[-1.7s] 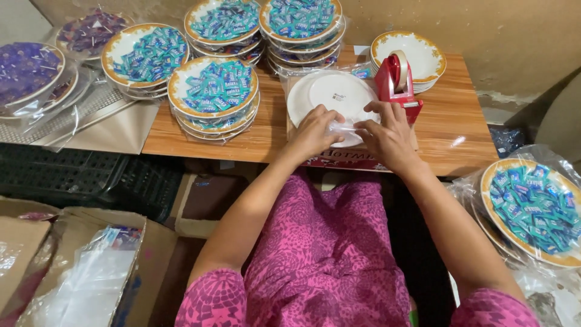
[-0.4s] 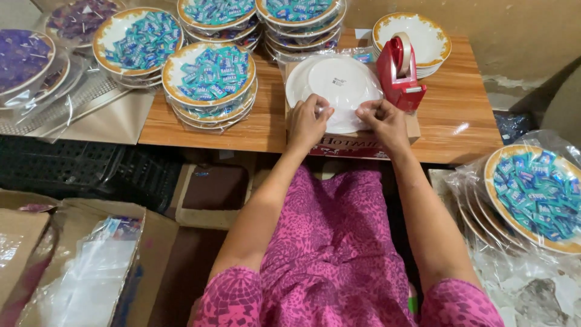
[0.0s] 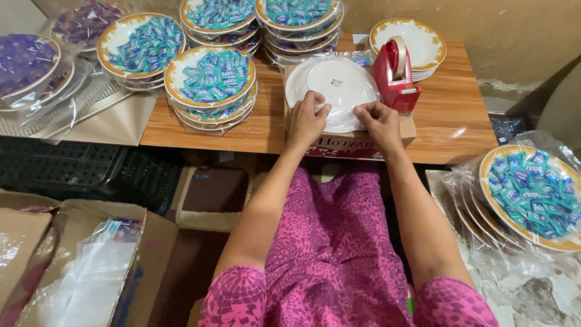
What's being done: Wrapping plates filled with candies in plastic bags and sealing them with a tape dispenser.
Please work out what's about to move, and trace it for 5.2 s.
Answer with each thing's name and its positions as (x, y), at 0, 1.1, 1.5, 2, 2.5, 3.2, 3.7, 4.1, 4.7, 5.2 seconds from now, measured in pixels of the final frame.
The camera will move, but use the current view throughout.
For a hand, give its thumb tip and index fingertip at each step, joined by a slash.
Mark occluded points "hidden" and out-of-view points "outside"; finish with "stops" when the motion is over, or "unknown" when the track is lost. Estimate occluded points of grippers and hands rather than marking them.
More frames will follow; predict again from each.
strip of clear tape: hidden hidden hidden hidden (405, 83) (409, 87) (410, 93) (410, 95) (387, 116) (341, 105)
left hand: (330, 107)/(323, 104) (340, 111)/(338, 104) (341, 105)/(338, 104) (340, 106)/(338, 103) (341, 106)/(338, 104) (341, 107)/(339, 103) (341, 107)/(337, 104) (340, 106)/(337, 103) (339, 107)/(336, 105) (339, 109)/(334, 98)
right hand: (354, 108)/(357, 109) (348, 111)/(355, 108) (357, 102)/(361, 103) (418, 84)/(422, 81) (411, 86)/(414, 87) (413, 89)/(418, 95) (411, 97)/(414, 99) (411, 95)/(410, 101) (398, 110)/(393, 113) (346, 104)/(341, 107)

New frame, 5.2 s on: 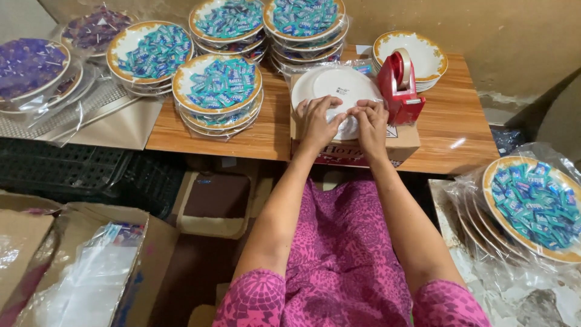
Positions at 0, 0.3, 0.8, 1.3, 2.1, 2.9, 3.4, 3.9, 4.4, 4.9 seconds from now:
white plate in clear plastic bag: (337, 102) (336, 102) (337, 101) (337, 100) (337, 100) (337, 99) (337, 100) (336, 105) (334, 117) (334, 114)
left hand: (347, 115)/(342, 105) (346, 118)/(341, 112) (345, 114)/(342, 106) (346, 116)/(341, 109) (341, 114)/(340, 111) (341, 112)/(337, 110) (336, 106)/(333, 102) (330, 113)/(324, 96) (312, 110)/(313, 91) (327, 122)/(324, 98)
right hand: (354, 111)/(349, 113) (352, 112)/(353, 113) (349, 111)/(353, 111) (348, 111)/(351, 111) (347, 109)/(350, 108) (353, 112)/(347, 109) (347, 126)/(344, 117) (378, 120)/(377, 111) (389, 120)/(383, 113) (413, 117)/(399, 111)

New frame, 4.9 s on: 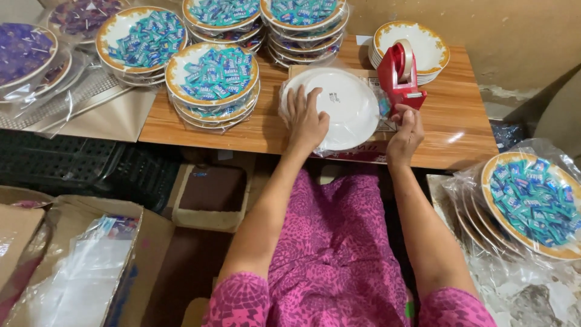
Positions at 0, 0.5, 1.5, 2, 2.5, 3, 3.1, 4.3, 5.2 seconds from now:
white plate in clear plastic bag: (330, 108) (330, 105) (331, 102) (332, 98) (330, 92) stops
left hand: (324, 115)/(320, 91) (318, 105)/(308, 78) (319, 137)/(332, 112) (309, 133)/(330, 111) (304, 125)/(326, 100) (336, 143)/(340, 129) (336, 133)/(335, 131) (340, 121)/(338, 117) (340, 127)/(339, 125)
right hand: (411, 111)/(397, 105) (405, 109)/(398, 109) (379, 144)/(379, 135) (367, 142)/(367, 141) (365, 130)/(361, 129) (352, 128)/(353, 126) (354, 125)/(353, 124) (351, 125)/(350, 121) (348, 130)/(349, 126)

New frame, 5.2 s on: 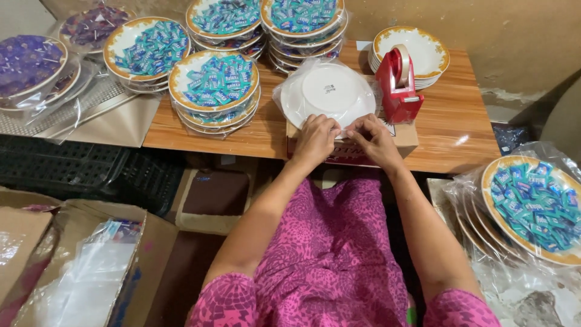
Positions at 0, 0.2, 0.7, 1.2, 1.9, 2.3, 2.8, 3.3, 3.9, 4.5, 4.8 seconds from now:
strip of clear tape: hidden hidden hidden hidden (407, 90) (413, 96) (411, 101) (412, 103) (412, 104) (411, 104) (400, 120)
left hand: (338, 132)/(338, 130) (336, 125)/(332, 127) (339, 126)/(333, 117) (339, 123)/(336, 119) (341, 123)/(339, 119) (341, 123)/(339, 120) (342, 124)/(339, 120) (341, 123)/(339, 121) (339, 123)/(337, 121) (341, 124)/(337, 115) (340, 124)/(337, 115)
right hand: (347, 135)/(348, 131) (346, 131)/(350, 127) (346, 124)/(357, 125) (387, 106)/(391, 110) (416, 94)/(419, 96) (415, 92)/(420, 99) (416, 102)/(419, 106) (411, 106)/(415, 109) (413, 106)/(414, 110) (415, 104)/(416, 107) (409, 113)/(408, 115)

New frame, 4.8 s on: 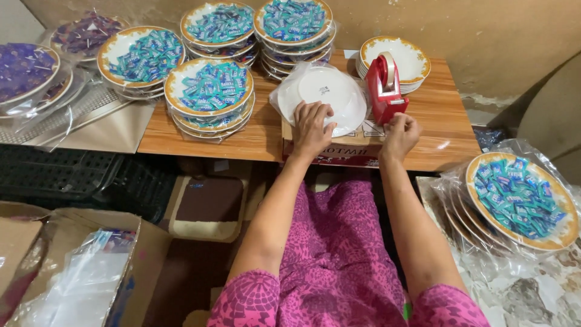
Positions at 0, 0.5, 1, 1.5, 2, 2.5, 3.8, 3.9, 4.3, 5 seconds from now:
strip of clear tape: (390, 121) (341, 124) (338, 124) (337, 120) hidden hidden hidden hidden hidden hidden
left hand: (334, 125)/(331, 116) (334, 126)/(330, 118) (334, 126)/(329, 117) (333, 126)/(330, 117) (335, 126)/(331, 115) (335, 124)/(335, 109) (328, 113)/(323, 97) (325, 112)/(321, 95) (317, 104)/(318, 84) (325, 101)/(323, 92)
right hand: (398, 114)/(397, 116) (344, 122)/(341, 126) (339, 126)/(347, 113) (336, 120)/(347, 114) (348, 113)/(351, 113) (349, 115)/(349, 113) (355, 110)/(353, 107) (361, 108)/(356, 104) (375, 113)/(363, 108) (378, 106)/(364, 105)

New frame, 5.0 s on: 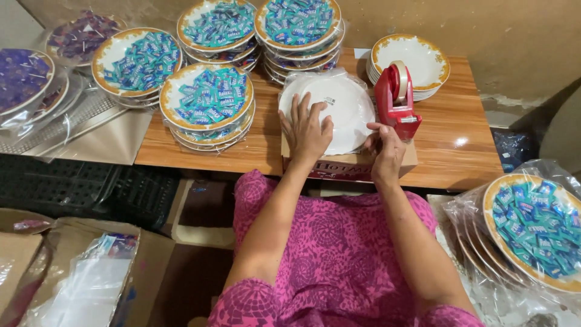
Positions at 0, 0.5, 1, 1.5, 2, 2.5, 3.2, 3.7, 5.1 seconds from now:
white plate in clear plastic bag: (326, 114) (328, 111) (335, 111) (332, 108) (331, 101) stops
left hand: (328, 120)/(326, 108) (328, 117)/(326, 106) (322, 112)/(325, 103) (331, 121)/(329, 107) (320, 114)/(322, 96) (330, 159)/(331, 147) (338, 138)/(332, 132) (334, 136)/(338, 132) (334, 128)/(328, 132)
right hand: (386, 128)/(371, 124) (387, 126)/(369, 123) (381, 138)/(369, 132) (379, 148)/(364, 144) (360, 155)/(352, 145) (349, 151)/(350, 149) (348, 139)/(356, 123) (348, 141)/(344, 129) (345, 135)/(349, 130)

